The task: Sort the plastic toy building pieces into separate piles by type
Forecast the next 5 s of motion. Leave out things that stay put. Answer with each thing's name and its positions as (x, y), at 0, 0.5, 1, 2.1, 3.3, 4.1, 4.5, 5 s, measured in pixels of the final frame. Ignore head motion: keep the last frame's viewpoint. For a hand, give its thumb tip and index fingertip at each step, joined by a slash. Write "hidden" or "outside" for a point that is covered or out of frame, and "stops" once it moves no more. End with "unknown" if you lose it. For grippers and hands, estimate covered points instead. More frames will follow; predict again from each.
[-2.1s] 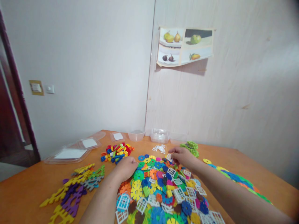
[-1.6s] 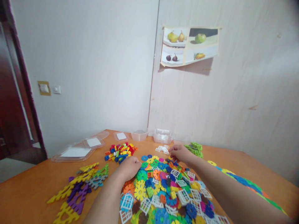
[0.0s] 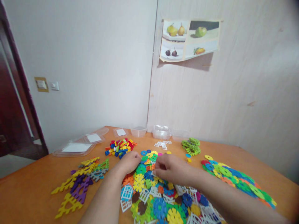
small green block: hidden hidden (142, 155) (134, 148) (134, 148) hidden hidden hidden
left hand: (140, 161)/(139, 164) (138, 161)/(136, 164) (118, 142)/(120, 143) (114, 142)/(114, 143) stops
right hand: (156, 173)/(160, 173) (149, 184)/(154, 183) (142, 153)/(145, 154) unknown

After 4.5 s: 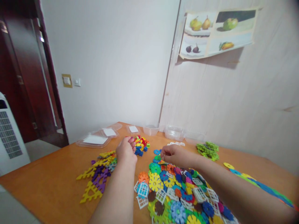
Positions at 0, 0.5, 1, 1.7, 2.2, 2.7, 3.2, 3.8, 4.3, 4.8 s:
small orange block: hidden (164, 165) (153, 155) (147, 146) hidden hidden hidden hidden hidden hidden
small yellow-green block: hidden hidden hidden hidden hidden hidden (185, 187) (152, 149) (148, 143) hidden
right hand: (165, 160)/(165, 161) (166, 170)/(166, 163) (156, 153)/(157, 154) (145, 143)/(147, 147) (172, 161)/(173, 162) (195, 197)/(196, 189) (191, 192)/(192, 190) (153, 150)/(155, 150) (146, 140)/(147, 141) (176, 164)/(175, 164)

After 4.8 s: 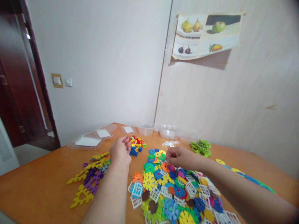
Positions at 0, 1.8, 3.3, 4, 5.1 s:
left hand: (126, 138)/(126, 139) (126, 138)/(125, 139) (125, 138)/(125, 139) (126, 138)/(126, 139) (153, 158)/(155, 160)

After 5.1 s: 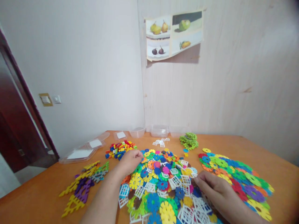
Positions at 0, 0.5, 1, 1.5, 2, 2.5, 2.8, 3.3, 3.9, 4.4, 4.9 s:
small yellow block: hidden hidden hidden (184, 179) (184, 178) (172, 163) (131, 149) hidden hidden hidden hidden
left hand: (140, 160)/(143, 161) (143, 167)/(146, 167) (156, 162)/(154, 163) (182, 183)/(183, 185) (184, 178)/(183, 183) (173, 165)/(172, 167) (138, 146)/(138, 147) (125, 144)/(126, 143) (126, 143)/(128, 142) (187, 176)/(191, 171) (186, 176)/(189, 176)
right hand: (195, 179)/(200, 191) (194, 177)/(199, 190) (191, 178)/(193, 187) (185, 181)/(184, 186) (190, 174)/(188, 185) (192, 172)/(191, 184) (194, 171)/(192, 181) (193, 175)/(190, 176) (193, 177)/(190, 179) (194, 174)/(192, 183) (193, 175)/(192, 187)

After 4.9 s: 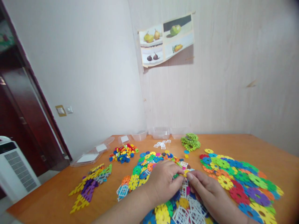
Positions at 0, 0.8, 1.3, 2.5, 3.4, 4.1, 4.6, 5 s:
small building block: hidden hidden hidden (185, 156) (142, 151) (137, 148) hidden hidden
left hand: (181, 177)/(184, 177) (127, 146)/(129, 147) (133, 139)/(134, 140) (134, 148)/(135, 150) (110, 150)/(112, 150) (112, 151)/(114, 150) stops
right hand: (188, 177)/(189, 189) (189, 176)/(192, 189) (190, 173)/(193, 188) (189, 159)/(185, 156) (142, 151)/(144, 153) (135, 144)/(136, 147) (171, 151)/(172, 151) (172, 155)/(171, 155)

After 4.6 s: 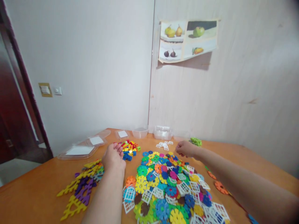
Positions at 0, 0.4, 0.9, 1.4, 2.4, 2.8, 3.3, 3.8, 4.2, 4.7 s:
small red block: hidden (173, 156) (144, 150) (135, 146) hidden hidden hidden hidden hidden hidden
small green block: hidden hidden hidden hidden (178, 162) (169, 156) (143, 152) (135, 148) hidden hidden
right hand: (176, 152)/(177, 153) (176, 157)/(175, 157) (143, 150)/(145, 152) (133, 145)/(134, 145) (179, 163)/(181, 161) (170, 154)/(172, 156) (140, 146)/(141, 148) (131, 144)/(132, 144) (157, 144)/(158, 145) (171, 162)/(173, 160)

